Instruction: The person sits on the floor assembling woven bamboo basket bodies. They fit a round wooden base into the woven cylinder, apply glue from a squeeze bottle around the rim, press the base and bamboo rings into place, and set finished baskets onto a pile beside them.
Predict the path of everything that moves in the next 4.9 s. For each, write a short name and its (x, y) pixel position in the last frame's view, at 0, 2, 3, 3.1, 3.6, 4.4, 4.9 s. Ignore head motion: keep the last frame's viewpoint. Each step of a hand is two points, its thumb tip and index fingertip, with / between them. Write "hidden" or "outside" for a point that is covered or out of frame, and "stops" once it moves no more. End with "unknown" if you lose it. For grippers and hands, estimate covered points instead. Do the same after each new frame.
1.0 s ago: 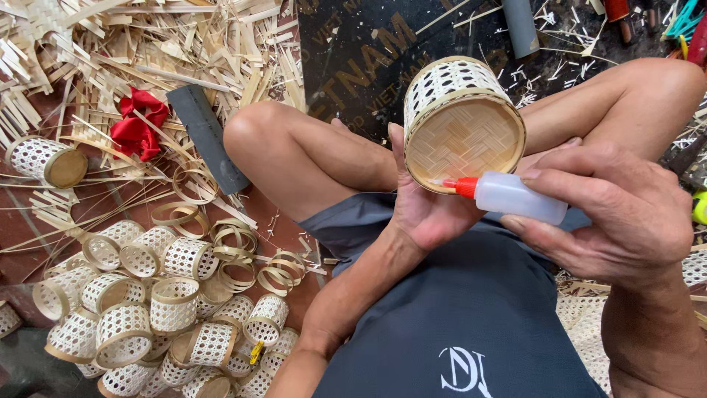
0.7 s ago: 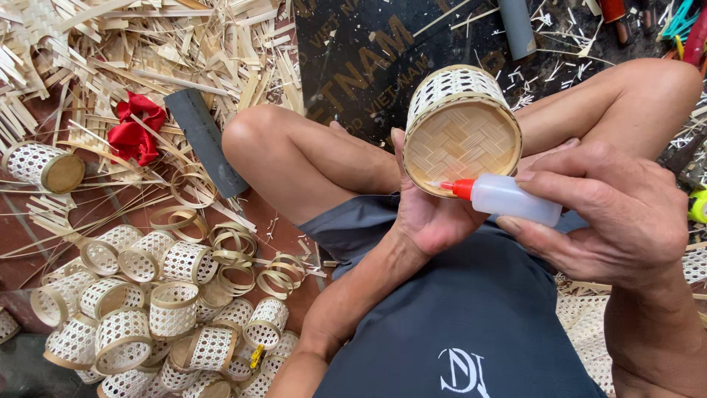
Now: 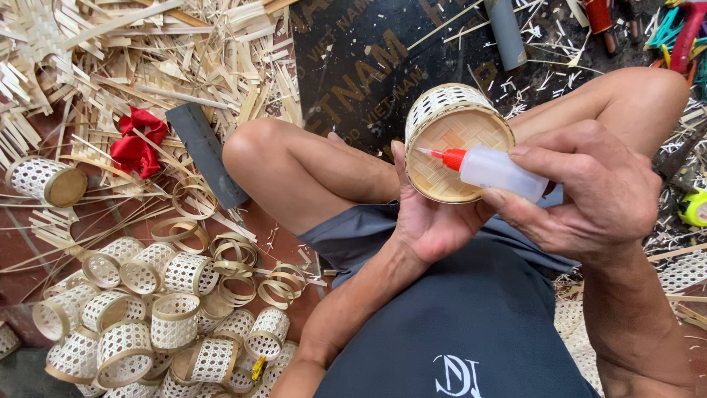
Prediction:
woven bamboo basket with base: (457, 142) (353, 110) (149, 396) (149, 396) hidden hidden hidden
glue squeeze bottle with red cap: (494, 171) hidden hidden outside stops
left hand: (389, 147)/(479, 144) (376, 133)/(291, 112) (165, 379)/outside (184, 351)/(176, 367) (355, 73)/(363, 60) (364, 104)/(358, 90) (372, 113)/(368, 88)

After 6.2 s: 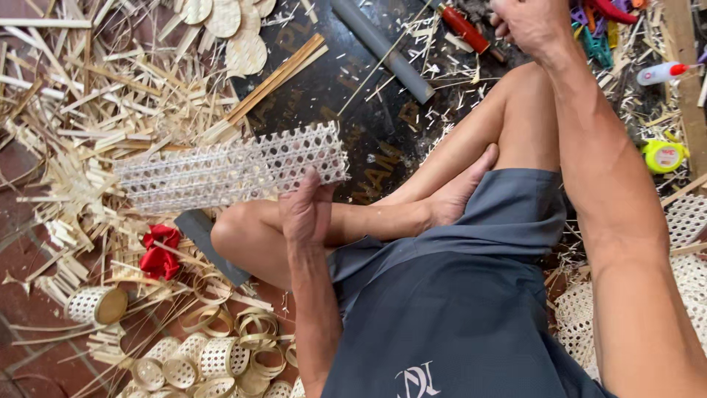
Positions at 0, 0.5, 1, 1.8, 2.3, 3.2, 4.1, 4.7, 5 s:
white woven lattice strip: (232, 168) (243, 156) (295, 122) (344, 100) (301, 133) (299, 142) (317, 162) (314, 159) (332, 149)
large dark metal scissors: (618, 137) (618, 137) (618, 137) (492, 168) (419, 161) (402, 142) (403, 136) (463, 80) (608, 21)
left hand: (313, 171)/(304, 152) (306, 148)/(303, 136) (346, 121)/(353, 111) (393, 107)/(394, 89) (358, 122)/(354, 105) (356, 126)/(358, 111) (374, 146)/(371, 135) (372, 148)/(368, 135) (382, 148)/(384, 141)
right hand: outside/(497, 1) (626, 46)/(621, 39) (577, 177)/(602, 164) (471, 196)/(470, 172) (421, 197)/(400, 151) (413, 176)/(392, 155) (409, 161)/(401, 160) (464, 118)/(452, 98) (579, 39)/(610, 14)

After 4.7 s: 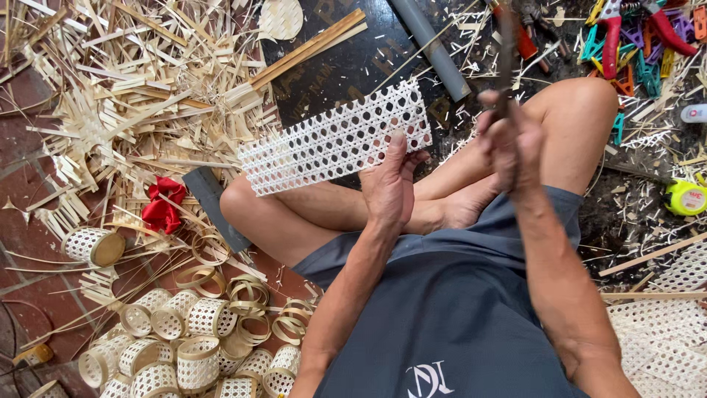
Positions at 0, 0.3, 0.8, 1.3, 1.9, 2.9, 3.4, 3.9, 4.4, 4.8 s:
white woven lattice strip: (335, 139) (355, 132) (372, 130) (399, 169) (317, 213) (337, 209) (341, 203) (341, 205) (329, 215) (325, 219)
large dark metal scissors: (506, 83) (670, 46) (668, 41) (679, 48) hidden hidden hidden hidden hidden hidden
left hand: (397, 138)/(394, 124) (407, 140)/(409, 133) (421, 150)/(415, 130) (369, 181)/(401, 144) (307, 226)/(292, 194) (315, 232)/(314, 215) (344, 222)/(342, 199) (339, 227)/(339, 200) (326, 221)/(336, 206) (324, 228)/(325, 206)
right hand: (498, 123)/(487, 100) (634, 60)/(673, 39) (643, 73)/(693, 36) (467, 220)/(448, 219) (322, 202)/(322, 201) (348, 195)/(339, 176) (352, 191)/(347, 163) (354, 196)/(348, 169) (349, 227)/(326, 202) (344, 232)/(323, 205)

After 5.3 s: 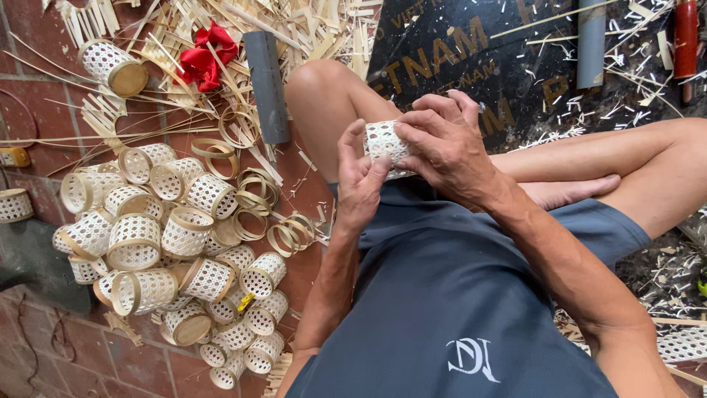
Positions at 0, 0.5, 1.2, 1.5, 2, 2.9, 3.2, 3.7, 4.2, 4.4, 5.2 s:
white woven lattice strip: (388, 148) (394, 150) (410, 126) (377, 132) (346, 172) (277, 231) (282, 234) (339, 154) (413, 127) (421, 127) (421, 129)
bamboo ring: hidden hidden (237, 127) (237, 127) (237, 127) (240, 124) (203, 122) outside (550, 15) (573, 42) (445, 113)
bamboo ring: hidden hidden hidden hidden hidden hidden (216, 111) (428, 12) (477, 13) stops
left hand: (386, 157)/(365, 119) (391, 162)/(386, 119) (411, 143)/(406, 99) (389, 189)/(357, 120) (366, 188)/(332, 150) (303, 242)/(258, 223) (308, 244)/(267, 227) (367, 189)/(304, 133) (427, 161)/(384, 95) (433, 162)/(395, 94) (430, 165)/(400, 100)
right hand: (399, 166)/(395, 129) (405, 174)/(397, 127) (428, 144)/(442, 145) (392, 159)/(405, 159) (366, 179)/(364, 182) (264, 140)/(249, 123) (237, 142)/(238, 137) (431, 49)/(435, 47) (590, 38)/(574, 39) (626, 65)/(595, 65) (454, 148)/(457, 131)

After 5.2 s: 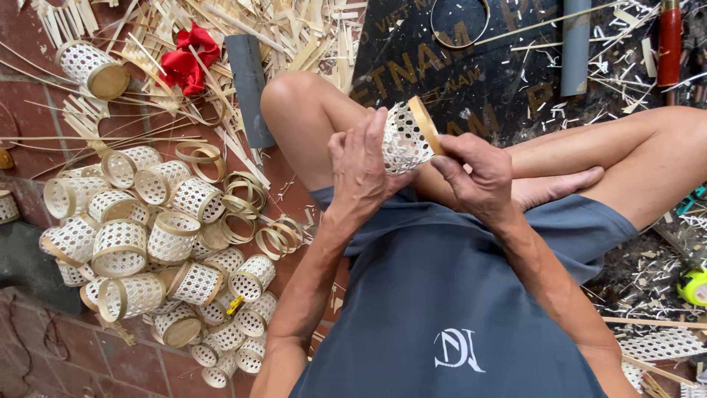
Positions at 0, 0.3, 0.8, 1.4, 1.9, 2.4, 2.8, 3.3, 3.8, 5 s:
white woven lattice strip: (404, 138) (410, 144) (418, 146) (412, 149) (411, 156) (409, 143) (450, 126) (454, 119) (460, 115) (452, 126)
bamboo ring: (425, 126) (427, 134) (431, 138) (412, 144) (416, 153) (411, 142) (473, 98) hidden hidden hidden
bamboo ring: (460, 20) (460, 20) (460, 20) (460, 20) (460, 20) (460, 20) (460, 20) (460, 20) (488, 11) (456, 123)
left hand: (414, 172)/(382, 110) (409, 176)/(398, 113) (408, 180)/(401, 115) (403, 177)/(389, 129) (414, 186)/(393, 147) (412, 173)/(381, 118) (424, 144)/(425, 95) (436, 101)/(449, 87) (452, 95)/(461, 81) (455, 86)/(460, 81)
right hand: (437, 158)/(440, 140) (428, 165)/(432, 147) (423, 167)/(425, 149) (405, 174)/(426, 109) (428, 141)/(424, 130) (428, 153)/(437, 128) (483, 111)/(478, 102) (477, 47)/(478, 44) outside (472, 100)/(468, 89)

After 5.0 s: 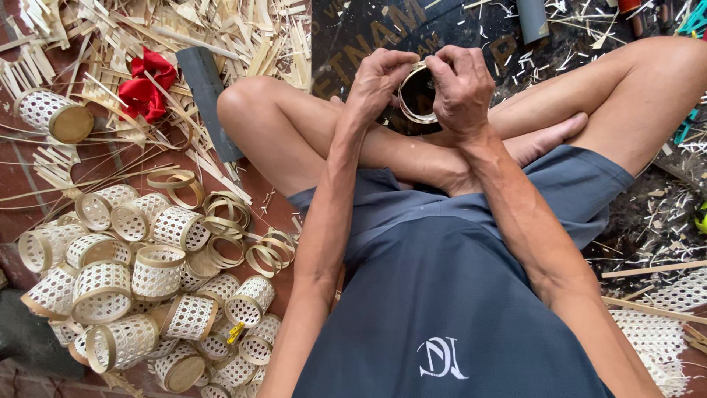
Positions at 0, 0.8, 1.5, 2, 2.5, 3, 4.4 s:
bamboo ring: (424, 93) (435, 114) (447, 98) (424, 97) (420, 98) (417, 97) (444, 204)
left hand: (416, 58)/(421, 53) (412, 62)/(417, 57) (413, 62)/(417, 58) (412, 63)/(417, 63) (409, 76)/(409, 68) (390, 73)/(397, 68) (400, 165)/(410, 190)
right hand: (436, 67)/(429, 55) (462, 88)/(466, 78) (459, 99)/(462, 101) (438, 102)/(441, 101) (433, 104)/(437, 103) (438, 125)/(439, 104) (455, 182)/(445, 151)

